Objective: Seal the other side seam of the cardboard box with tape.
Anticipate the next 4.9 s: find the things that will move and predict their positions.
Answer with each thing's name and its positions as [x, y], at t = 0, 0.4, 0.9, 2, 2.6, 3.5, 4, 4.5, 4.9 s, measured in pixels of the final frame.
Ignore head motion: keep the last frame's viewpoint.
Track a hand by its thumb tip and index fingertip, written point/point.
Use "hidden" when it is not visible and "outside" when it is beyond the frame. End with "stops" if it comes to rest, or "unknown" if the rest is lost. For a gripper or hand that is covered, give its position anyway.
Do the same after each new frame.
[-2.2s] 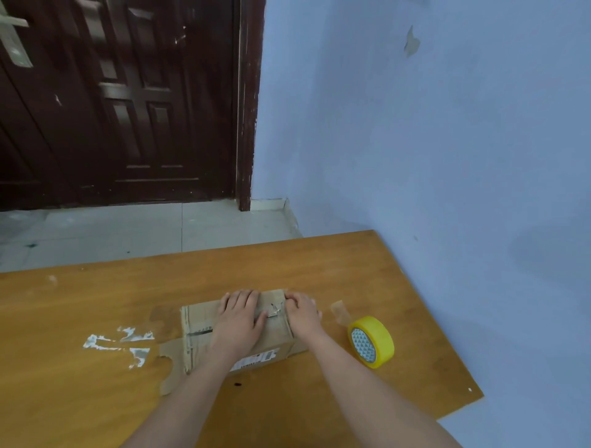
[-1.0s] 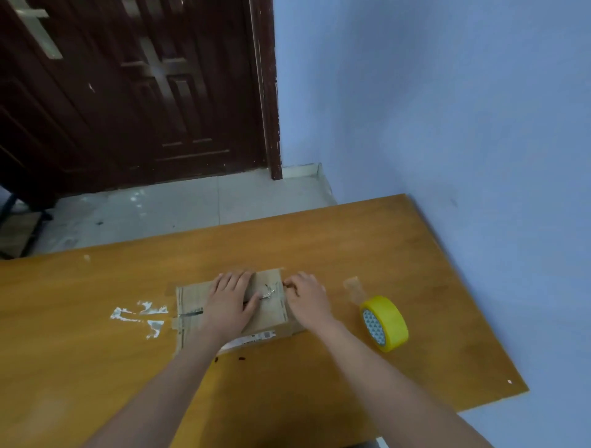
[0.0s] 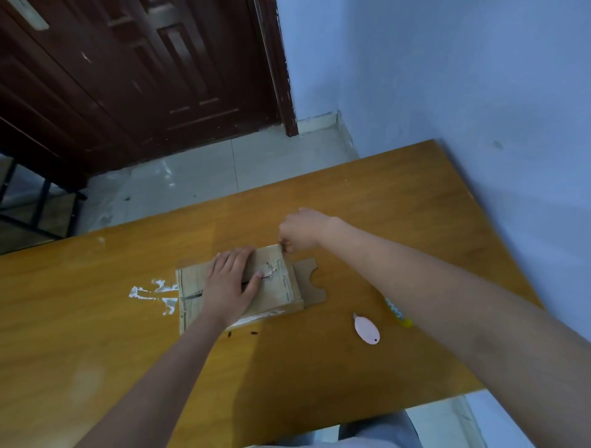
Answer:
right hand: [286, 246]/[291, 249] [284, 245]/[291, 247] [286, 240]/[293, 244] [291, 242]/[295, 250] [295, 267]/[285, 244] [305, 308]/[299, 286] [298, 310]/[304, 299] [309, 300]/[307, 300] [301, 304]/[308, 299]

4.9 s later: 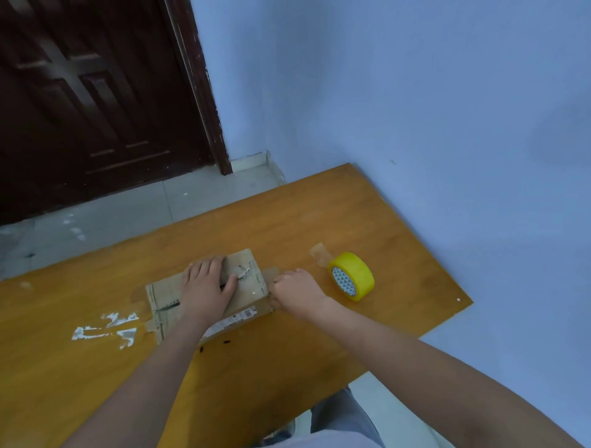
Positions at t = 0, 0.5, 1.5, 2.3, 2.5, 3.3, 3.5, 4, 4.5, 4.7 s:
brown cardboard box: [210, 297] [209, 297] [208, 294] [210, 294] [211, 296] [220, 301] [218, 302] [222, 293] [211, 309] [220, 308]
left hand: [232, 272]/[221, 257] [233, 274]/[221, 259] [234, 271]/[222, 257] [234, 271]/[223, 255] [234, 272]/[224, 256] [242, 282]/[237, 259] [224, 284]/[224, 263] [197, 300]/[188, 300] [252, 291]/[209, 255] [252, 302]/[234, 262]
right hand: [273, 294]/[278, 290] [280, 289]/[280, 292] [284, 284]/[280, 291] [272, 286]/[281, 285] [272, 293]/[279, 282] [243, 252]/[246, 242] [242, 264]/[246, 273] [256, 267]/[262, 290] [237, 323]/[242, 327] [260, 298]/[259, 292]

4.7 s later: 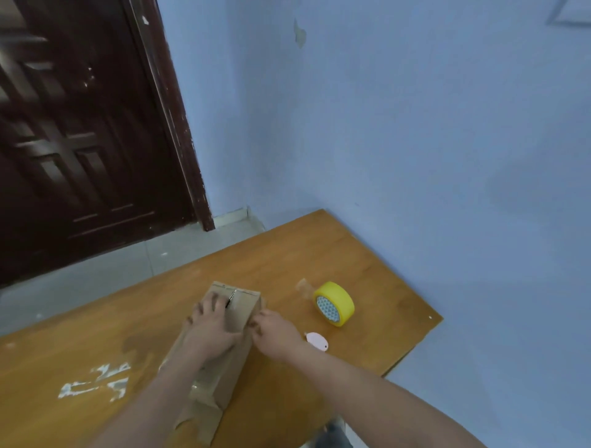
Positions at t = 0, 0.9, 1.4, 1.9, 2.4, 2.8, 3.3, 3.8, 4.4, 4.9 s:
brown cardboard box: [214, 346] [213, 330] [213, 325] stops
left hand: [246, 331]/[228, 297] [229, 338]/[243, 293] [266, 299]/[260, 278] [303, 279]/[298, 273] [312, 288]/[309, 295] [313, 290]/[316, 294] [314, 289]/[319, 290] [308, 291]/[313, 293] stops
right hand: [254, 326]/[252, 322] [259, 311]/[258, 308] [284, 291]/[278, 285] [337, 262]/[336, 267] [320, 282]/[320, 288] [314, 291]/[313, 294] [315, 288]/[313, 290] [311, 285]/[312, 291] [312, 290]/[308, 295] [314, 284]/[314, 293]

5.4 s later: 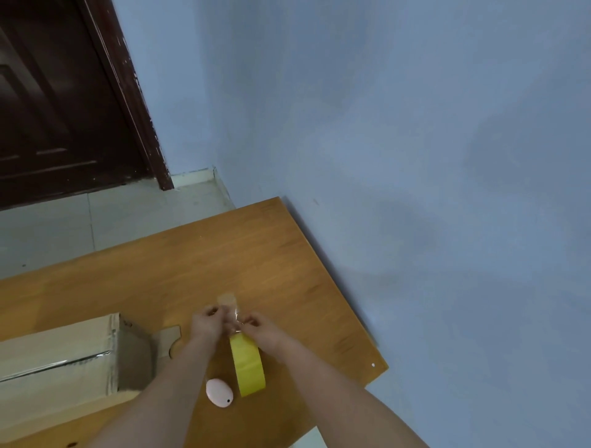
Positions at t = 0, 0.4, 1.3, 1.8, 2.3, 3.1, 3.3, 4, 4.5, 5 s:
yellow roll of packing tape: [248, 364] [248, 367] [147, 349] [126, 386] [79, 405] [94, 406] [99, 408] [94, 422] [106, 429] [101, 447]
left hand: [225, 309]/[228, 314] [231, 299]/[232, 307] [119, 255]/[115, 259] [107, 271]/[107, 267] [95, 275]/[90, 277] [115, 295]/[121, 298] [109, 303]/[118, 302] [103, 305]/[110, 301] stops
right hand: [235, 322]/[238, 325] [243, 326]/[258, 323] [137, 351]/[141, 338] [90, 369]/[104, 373] [25, 414]/[28, 410] [49, 393]/[57, 421] [55, 395]/[57, 419] [69, 392]/[59, 427] [83, 384]/[97, 408] [72, 404]/[83, 430]

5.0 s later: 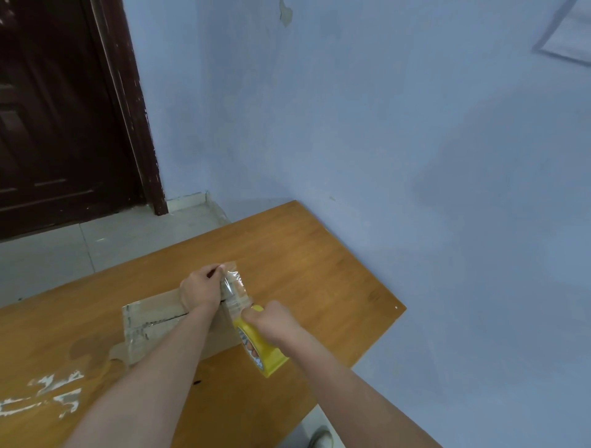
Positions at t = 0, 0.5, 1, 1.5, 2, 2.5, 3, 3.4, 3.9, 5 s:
yellow roll of packing tape: [260, 341] [254, 343] [257, 335] [253, 339] [259, 342] [259, 345] [258, 348] [261, 350] [259, 353] [260, 348]
left hand: [220, 264]/[219, 266] [210, 261]/[215, 261] [214, 257]/[216, 261] [211, 256]/[211, 260] [211, 258]/[212, 261] [212, 258]/[213, 263] [213, 260]/[213, 263] [213, 258]/[213, 262] [217, 258]/[217, 262] [217, 255]/[217, 260]
right hand: [243, 310]/[257, 321] [243, 320]/[244, 334] [250, 318]/[250, 326] [248, 316]/[247, 328] [251, 318]/[254, 330] [253, 322]/[252, 333] [248, 329]/[250, 339] [256, 323]/[250, 332] [254, 332]/[252, 334] [250, 328]/[247, 335]

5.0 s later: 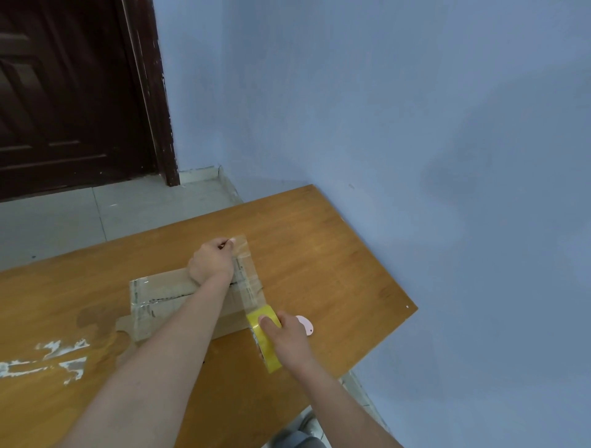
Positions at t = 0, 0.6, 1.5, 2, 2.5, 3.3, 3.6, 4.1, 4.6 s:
brown cardboard box: [192, 302] [192, 302] hidden hidden [201, 308] [196, 315] stops
yellow roll of packing tape: [267, 338] [265, 338] [261, 339] [262, 339] [262, 338] [262, 341] [262, 355] [262, 349] [264, 361]
right hand: [259, 317]/[256, 325] [259, 320]/[258, 329] [252, 321]/[251, 329] [255, 319]/[252, 321] [256, 316]/[257, 311] [260, 314]/[261, 311] [254, 321]/[259, 327] [259, 340]/[257, 340] [261, 339]/[266, 357]

